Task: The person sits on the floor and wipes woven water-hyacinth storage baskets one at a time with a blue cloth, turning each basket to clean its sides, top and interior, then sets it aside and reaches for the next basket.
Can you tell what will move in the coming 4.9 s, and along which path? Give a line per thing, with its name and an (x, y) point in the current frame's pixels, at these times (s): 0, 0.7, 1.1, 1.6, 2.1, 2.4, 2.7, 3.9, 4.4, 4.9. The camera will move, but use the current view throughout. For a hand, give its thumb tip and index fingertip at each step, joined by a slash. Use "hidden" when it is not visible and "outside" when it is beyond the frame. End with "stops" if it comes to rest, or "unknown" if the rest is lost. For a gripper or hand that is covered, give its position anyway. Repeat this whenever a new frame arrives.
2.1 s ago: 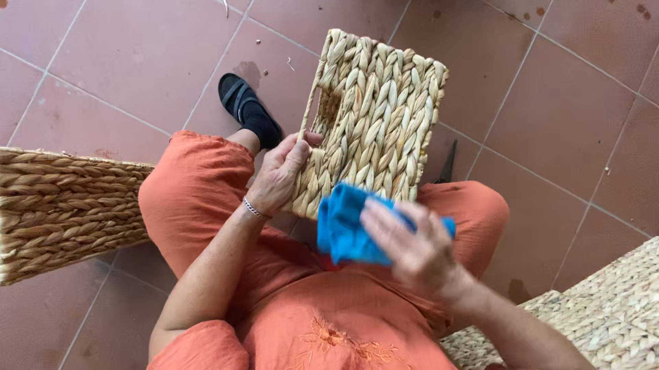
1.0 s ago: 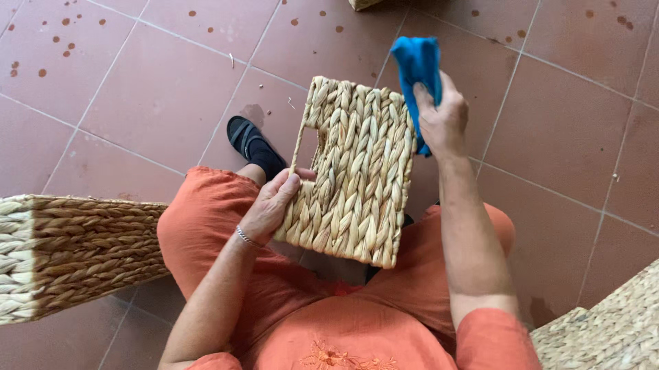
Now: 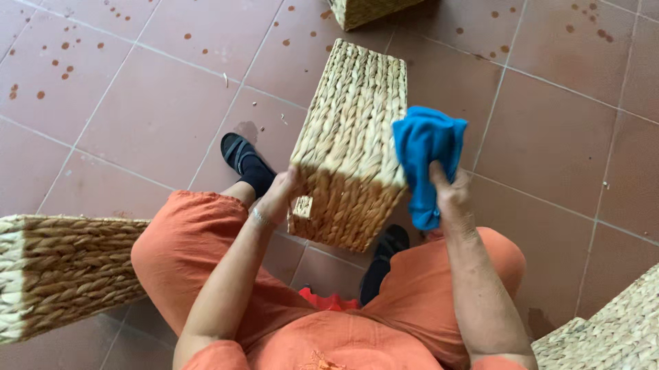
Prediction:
woven water-hyacinth basket: (350, 146) (349, 165) (347, 179) (359, 182) (360, 173) (353, 181) (355, 176) (351, 181) (356, 172) (359, 171)
blue cloth: (427, 156) (314, 250) (378, 108) (335, 156) (317, 264) (376, 107) (324, 208) (375, 88) (321, 237) (313, 226)
left hand: (306, 166)/(320, 165) (286, 216)/(293, 229) (290, 219)/(297, 235) (290, 224)/(298, 240) (290, 226)/(300, 239) (288, 225)/(297, 236) (285, 223)/(294, 236) (288, 224)/(297, 233) (289, 220)/(293, 240) (289, 216)/(294, 238)
right hand: (436, 163)/(430, 161) (329, 258)/(310, 250) (382, 135)/(379, 109) (352, 171)/(343, 155) (331, 266)/(315, 256) (380, 127)/(378, 104) (336, 221)/(327, 205) (383, 114)/(372, 90) (342, 241)/(327, 233) (332, 233)/(320, 224)

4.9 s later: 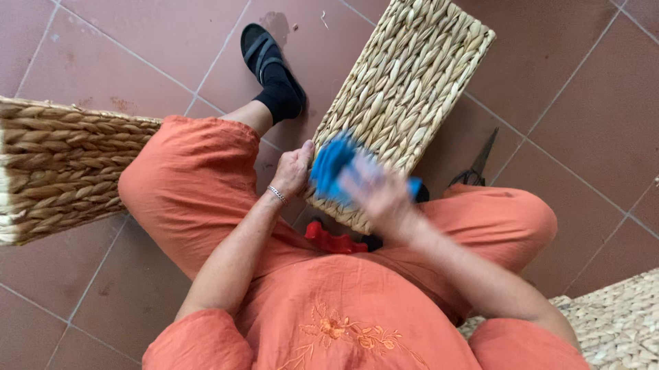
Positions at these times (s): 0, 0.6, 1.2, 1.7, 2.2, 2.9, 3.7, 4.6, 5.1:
woven water-hyacinth basket: (399, 108) (389, 114) (383, 112) (391, 107) (401, 104) (395, 109) (389, 120) (382, 118) (371, 123)
blue cloth: (342, 171) (409, 79) (468, 23) (345, 143) (329, 168) (347, 182) (339, 224) (365, 162) (487, 83)
left hand: (308, 145)/(310, 169) (305, 144)/(312, 164) (300, 145)/(307, 161) (300, 147)/(307, 171) (287, 139)/(315, 157) (307, 145)/(312, 159) (300, 153)/(309, 169) (299, 152)/(304, 159) (338, 64)/(337, 63)
right hand: (362, 183)/(352, 170) (419, 114)/(415, 85) (465, 62)/(473, 26) (373, 145)/(356, 131) (358, 177)/(346, 167) (373, 196)/(358, 182) (355, 223)/(336, 214) (390, 166)/(372, 159) (487, 81)/(494, 68)

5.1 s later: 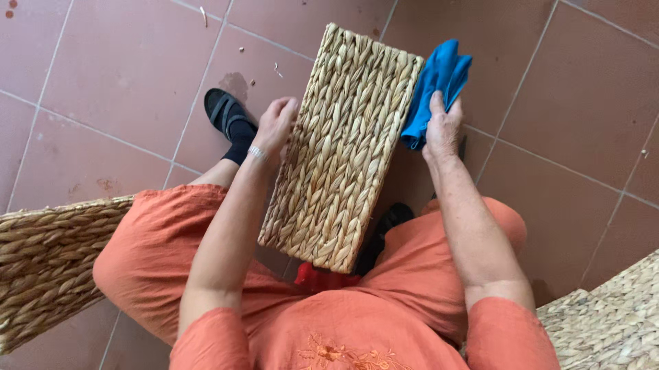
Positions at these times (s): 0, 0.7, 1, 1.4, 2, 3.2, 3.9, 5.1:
woven water-hyacinth basket: (340, 149) (378, 70) (357, 84) (361, 107) (364, 105) (355, 116) (357, 114) (368, 101)
blue cloth: (437, 90) (477, 111) (456, 151) (328, 193) (346, 198) outside outside (345, 205)
left hand: (296, 103)/(296, 102) (280, 120)/(317, 117) (285, 125)/(307, 126) (292, 172)/(306, 186) (309, 167)/(327, 177) (300, 171)/(325, 170) (303, 172)/(317, 190) (298, 164)/(325, 161)
right hand: (436, 89)/(440, 76) (466, 131)/(480, 99) (455, 159)/(458, 135) (361, 203)/(339, 182) (376, 212)/(353, 183) (392, 12)/outside (412, 27)/outside (381, 226)/(351, 202)

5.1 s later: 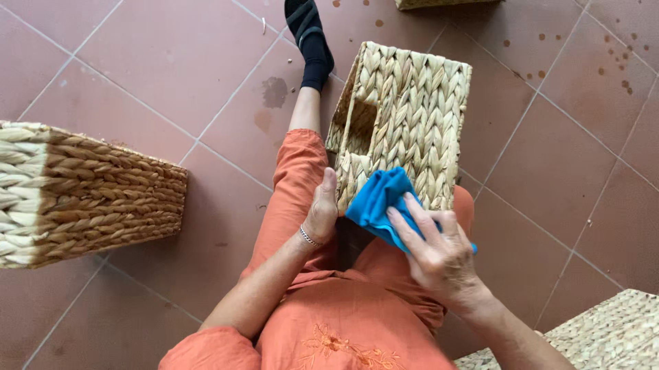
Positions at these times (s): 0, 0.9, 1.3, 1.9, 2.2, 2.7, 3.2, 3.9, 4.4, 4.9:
woven water-hyacinth basket: (402, 134) (398, 129) (393, 121) (396, 117) (396, 116) (402, 122) (401, 140) (397, 141) (316, 147) (305, 169)
blue cloth: (385, 208) (411, 146) (433, 155) (435, 152) (437, 151) (415, 150) (414, 94) (404, 121) (448, 131) (380, 148)
left hand: (330, 172)/(349, 176) (337, 164)/(343, 155) (340, 162)/(347, 161) (351, 162)/(357, 161) (340, 162)/(352, 158) (347, 160)/(355, 153) (351, 162)/(360, 163) (348, 160)/(356, 157) (235, 188)/(249, 182) (220, 208)/(245, 202)
right hand: (410, 232)/(393, 205) (400, 185)/(402, 154) (374, 177)/(349, 160) (376, 172)/(352, 157) (378, 177)/(351, 161) (411, 174)/(416, 140) (442, 127)/(435, 96) (431, 144)/(420, 118) (447, 134)/(450, 121) (385, 165)/(387, 151)

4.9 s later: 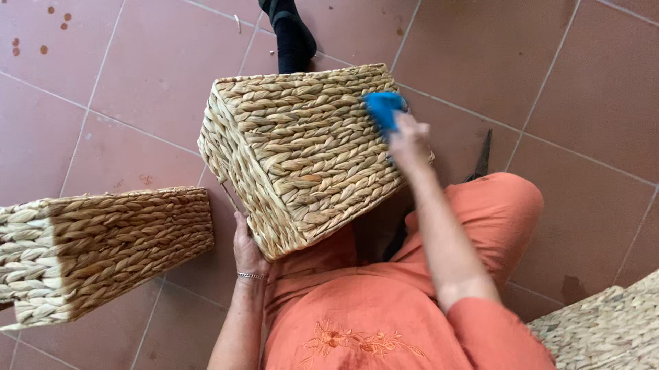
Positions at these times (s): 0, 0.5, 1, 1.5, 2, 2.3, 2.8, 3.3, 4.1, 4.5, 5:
woven water-hyacinth basket: (309, 156) (313, 154) (314, 155) (310, 152) (315, 147) (313, 149) (325, 156) (321, 152) (320, 148) (317, 147) (324, 146)
blue cloth: (385, 113) (251, 170) (378, 111) (409, 130) (264, 187) (425, 118) (250, 102) (394, 120) (362, 149) (391, 126) (266, 167)
left hand: (235, 214)/(258, 203) (235, 217)/(254, 207) (237, 212)/(257, 202) (240, 210)/(260, 199) (238, 207)/(257, 196) (244, 204)/(263, 195) (244, 210)/(262, 200) (243, 207)/(262, 199) (242, 202)/(261, 196) (241, 202)/(262, 194) (247, 199)/(263, 191)
right hand: (395, 131)/(394, 114) (295, 180)/(279, 157) (377, 135)/(386, 120) (408, 151)/(413, 132) (309, 207)/(300, 181) (414, 128)/(422, 112) (301, 125)/(282, 98) (391, 145)/(400, 131) (375, 187)/(374, 166) (401, 147)/(407, 128) (297, 197)/(292, 164)

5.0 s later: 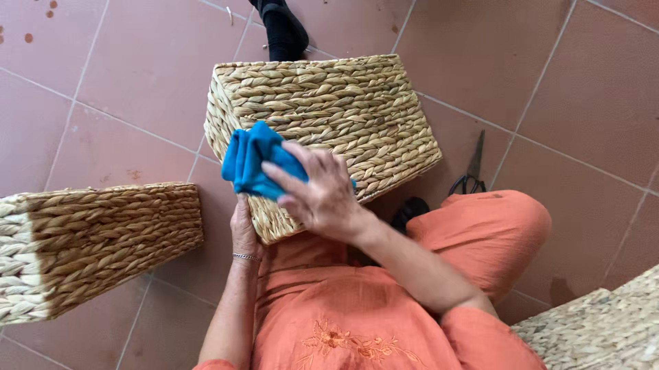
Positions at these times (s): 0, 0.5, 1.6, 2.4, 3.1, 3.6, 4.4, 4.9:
woven water-hyacinth basket: (319, 142) (316, 145) (271, 113) (293, 135) (299, 150) (287, 162) (264, 149) (222, 158)
blue cloth: (259, 161) (423, 110) (418, 93) (269, 147) (293, 105) (411, 1) (403, 2) (424, 54)
left hand: (240, 195)/(257, 187) (243, 193)/(235, 182) (73, 167)/(104, 139) (157, 172)/(152, 171) (175, 177)/(169, 176) (147, 205)/(142, 206) (116, 200)/(113, 190) (46, 198)/(55, 194)
right hand: (291, 192)/(286, 158) (424, 109)/(435, 95) (429, 82)/(435, 67) (302, 171)/(279, 143) (320, 139)/(306, 110) (400, 29)/outside (405, 29)/outside (430, 56)/(437, 24)

